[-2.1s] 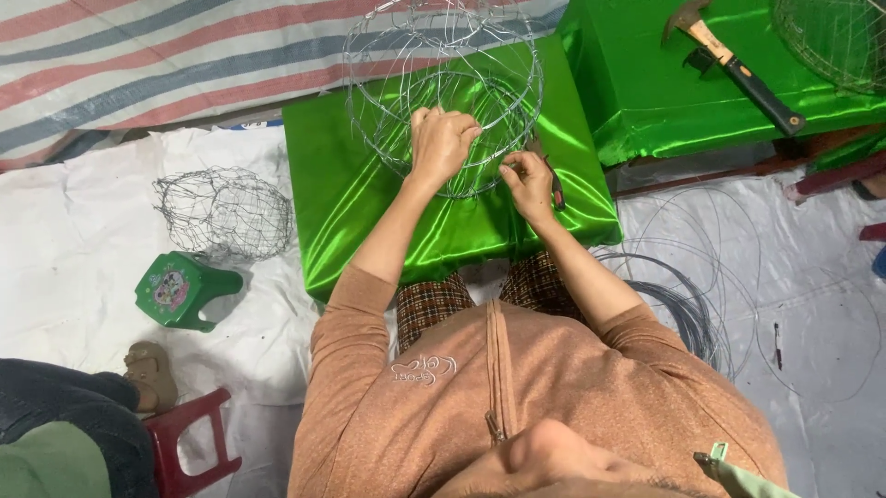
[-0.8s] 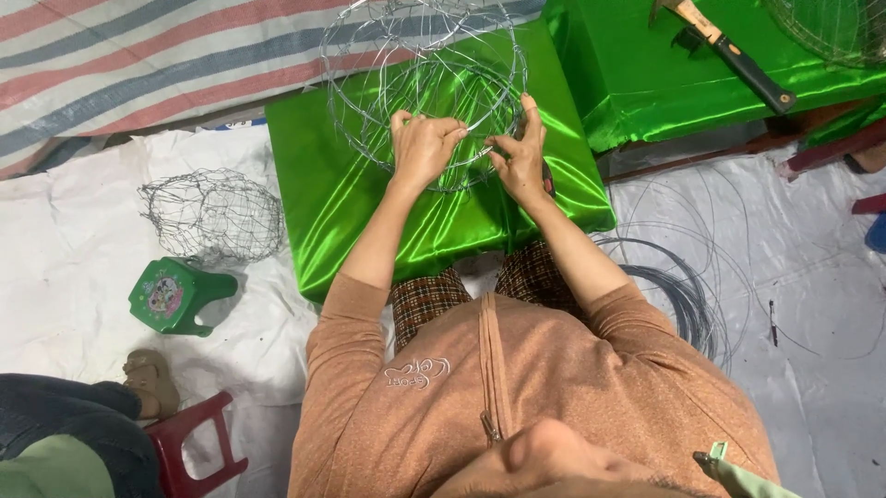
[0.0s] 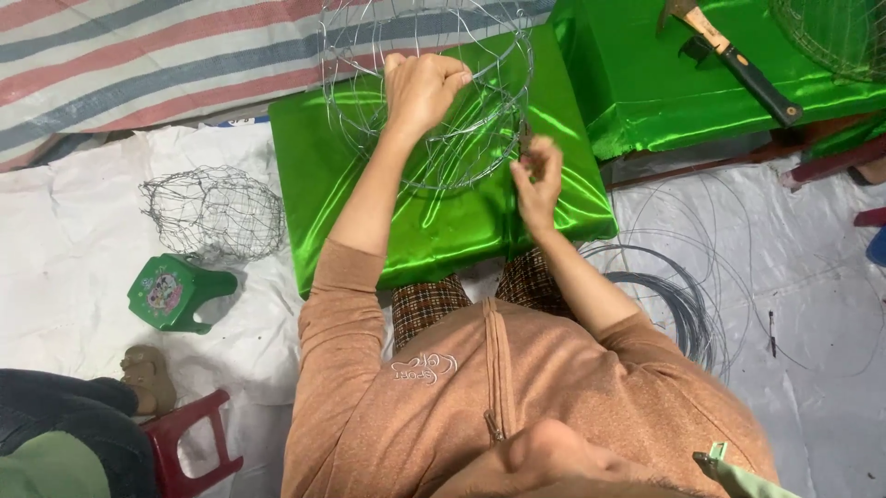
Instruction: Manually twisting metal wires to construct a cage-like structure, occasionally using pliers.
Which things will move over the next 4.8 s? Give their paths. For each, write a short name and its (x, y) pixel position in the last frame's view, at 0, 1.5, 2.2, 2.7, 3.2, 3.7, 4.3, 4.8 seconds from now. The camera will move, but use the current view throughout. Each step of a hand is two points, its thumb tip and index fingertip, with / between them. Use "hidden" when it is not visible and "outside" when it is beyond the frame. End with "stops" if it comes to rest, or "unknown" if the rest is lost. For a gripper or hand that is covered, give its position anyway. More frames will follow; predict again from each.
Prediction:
left hand: (472, 74)/(471, 88) (466, 135)/(468, 131) (465, 140)/(469, 140) (461, 136)/(461, 151) (464, 133)/(461, 150) (469, 151)/(464, 135) (469, 136)/(472, 146) (470, 118)/(459, 99)
right hand: (509, 160)/(522, 148) (476, 172)/(488, 164) (492, 162)/(503, 143) (455, 123)/(466, 107) (471, 108)/(471, 105) (463, 112)/(466, 88) (459, 66)/(460, 85) (458, 73)/(461, 62)

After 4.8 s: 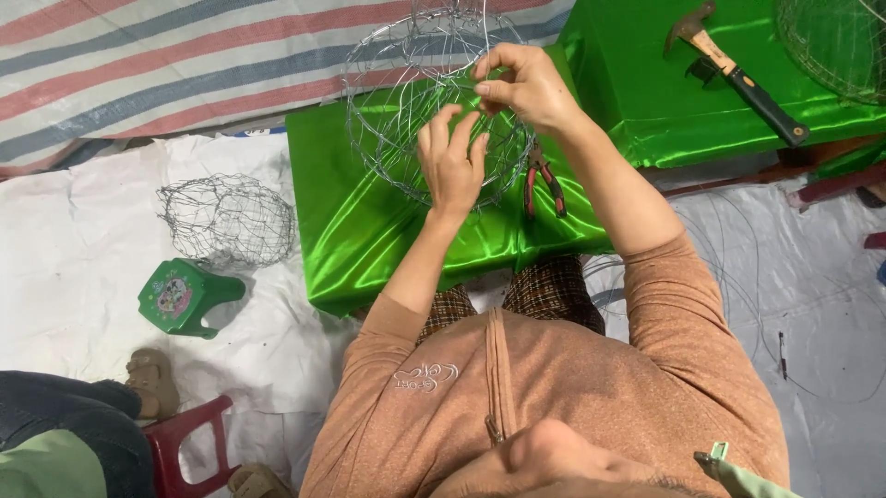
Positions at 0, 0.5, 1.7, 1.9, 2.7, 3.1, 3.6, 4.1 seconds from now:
left hand: (484, 133)/(475, 114) (487, 103)/(492, 92) (455, 82)/(444, 47) (455, 82)/(442, 42) (449, 76)/(458, 53) (452, 81)/(453, 40) (454, 82)/(451, 54) (441, 86)/(445, 62)
right hand: (474, 89)/(478, 79) (473, 88)/(471, 62) (437, 52)/(449, 22) (440, 52)/(448, 21) (462, 75)/(464, 35) (457, 80)/(461, 31) (459, 75)/(465, 34) (471, 90)/(469, 75)

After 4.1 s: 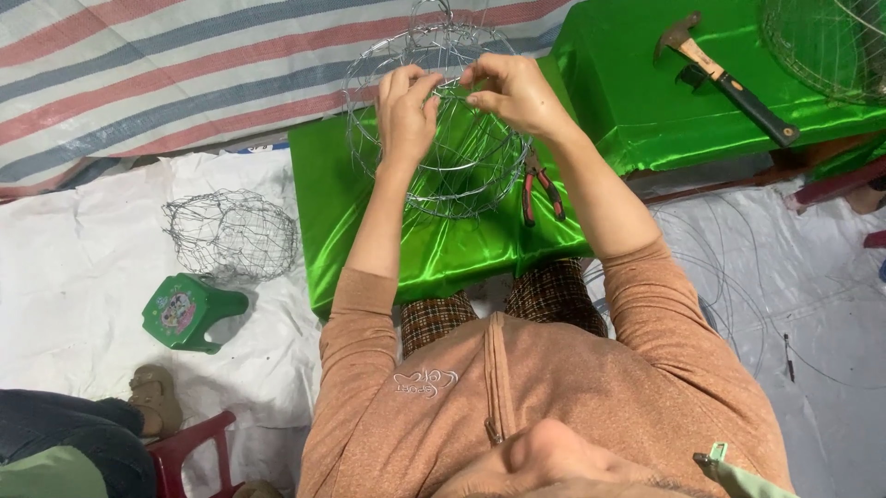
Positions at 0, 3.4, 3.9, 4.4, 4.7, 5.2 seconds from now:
long thin wire strand: hidden (512, 9) (484, 18) (483, 28) (483, 34) (483, 42)
left hand: (438, 97)/(440, 75) (499, 28)/(515, 31) (477, 38)/(497, 35) (435, 136)/(439, 127) (443, 141)/(442, 122) (441, 148)/(441, 125)
right hand: (466, 99)/(464, 85) outside/(656, 25) unknown

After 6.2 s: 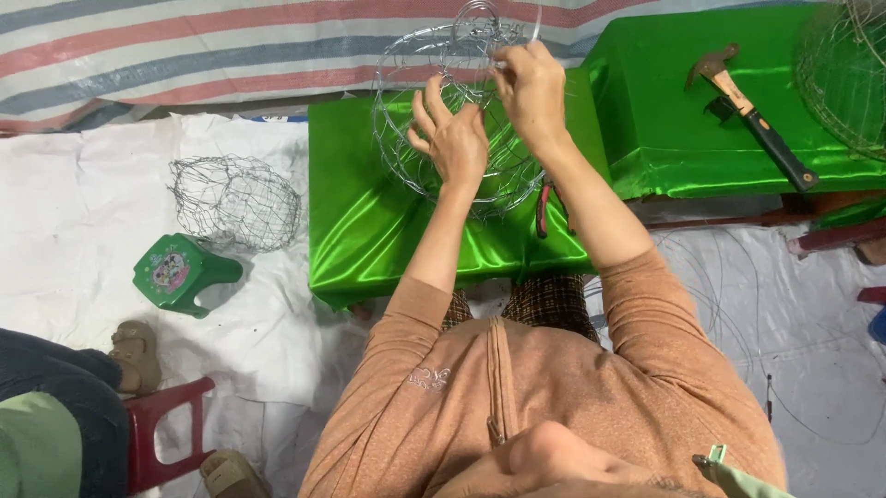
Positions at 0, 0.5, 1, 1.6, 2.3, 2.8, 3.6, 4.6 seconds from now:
long thin wire strand: (534, 33) (486, 109) (481, 189) (483, 197) (481, 244) (505, 217) (426, 190) (419, 207)
left hand: (479, 116)/(484, 124) (488, 132)/(483, 141) (489, 223)/(483, 232) (491, 232)/(484, 242) (483, 271)/(484, 256) (486, 108)/(468, 96) (486, 129)/(472, 103) (472, 143)/(471, 144)
right hand: (494, 64)/(496, 58) (491, 101)/(509, 60) (490, 94)/(504, 54) (497, 114)/(500, 114) (485, 84)/(488, 86) (482, 84)/(489, 61) (468, 84)/(478, 59) (468, 91)/(478, 108)

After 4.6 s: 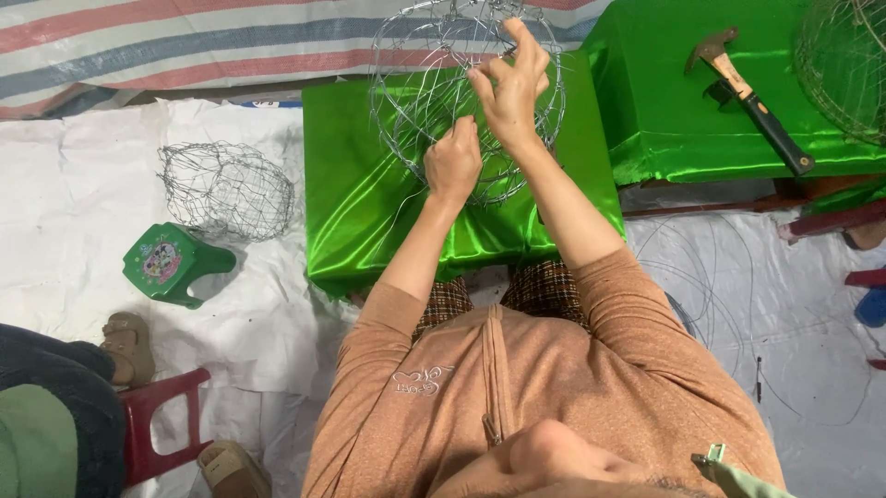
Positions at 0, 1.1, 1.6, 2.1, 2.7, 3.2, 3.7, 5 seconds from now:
long thin wire strand: (419, 191) (428, 200) (427, 204) (468, 183) (475, 214) (473, 217) (455, 216) (484, 152)
left hand: (474, 125)/(472, 126) (484, 156)/(479, 168) (482, 157)/(484, 148) (496, 91)/(480, 61) (498, 88)/(476, 79) (498, 84)/(480, 86) (500, 77)/(476, 86) (477, 146)/(488, 148)
right hand: (469, 71)/(480, 88) (477, 66)/(482, 92) (505, 78)/(512, 82) (488, 183)/(486, 179) (480, 164)/(472, 173) (475, 166)/(466, 176) (460, 173)/(451, 181) (469, 75)/(481, 65)

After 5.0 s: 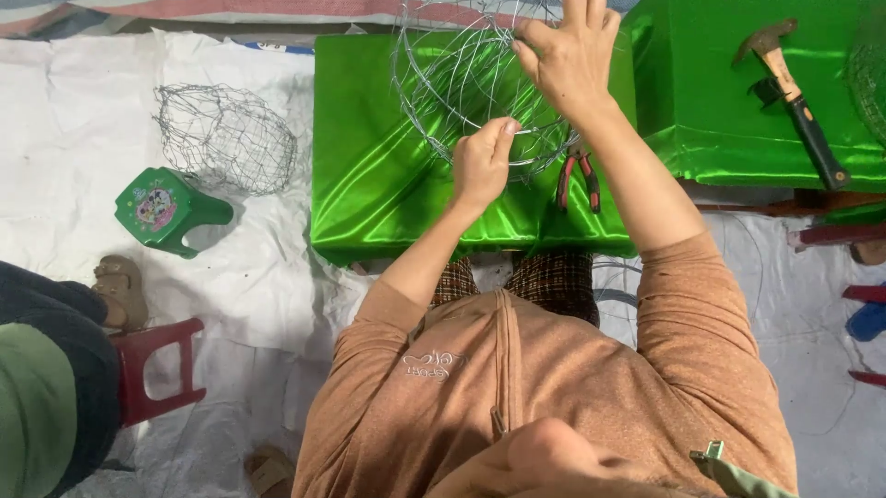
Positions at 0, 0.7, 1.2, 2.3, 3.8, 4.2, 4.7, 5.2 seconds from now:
red and black pliers: (577, 169) (577, 169) (577, 169) (577, 169) (609, 124) (573, 112) (564, 80) (560, 83)
long thin wire strand: (518, 131) (529, 52) (526, 43) (460, 209) (459, 201) (450, 206) (448, 187) (452, 184)
left hand: (512, 124)/(523, 127) (532, 50)/(529, 41) (528, 49)/(525, 39) (523, 33)/(523, 60) (497, 106)/(509, 89) (512, 118)/(514, 102) (495, 104)/(505, 97) (495, 104)/(504, 99)
right hand: (511, 40)/(527, 30) (541, 36)/(530, 13) (545, 33)/(532, 29) (531, 28)/(519, 9) (605, 171)/(600, 163) (584, 159)/(592, 157) (578, 90)/(611, 91) (580, 95)/(590, 77)

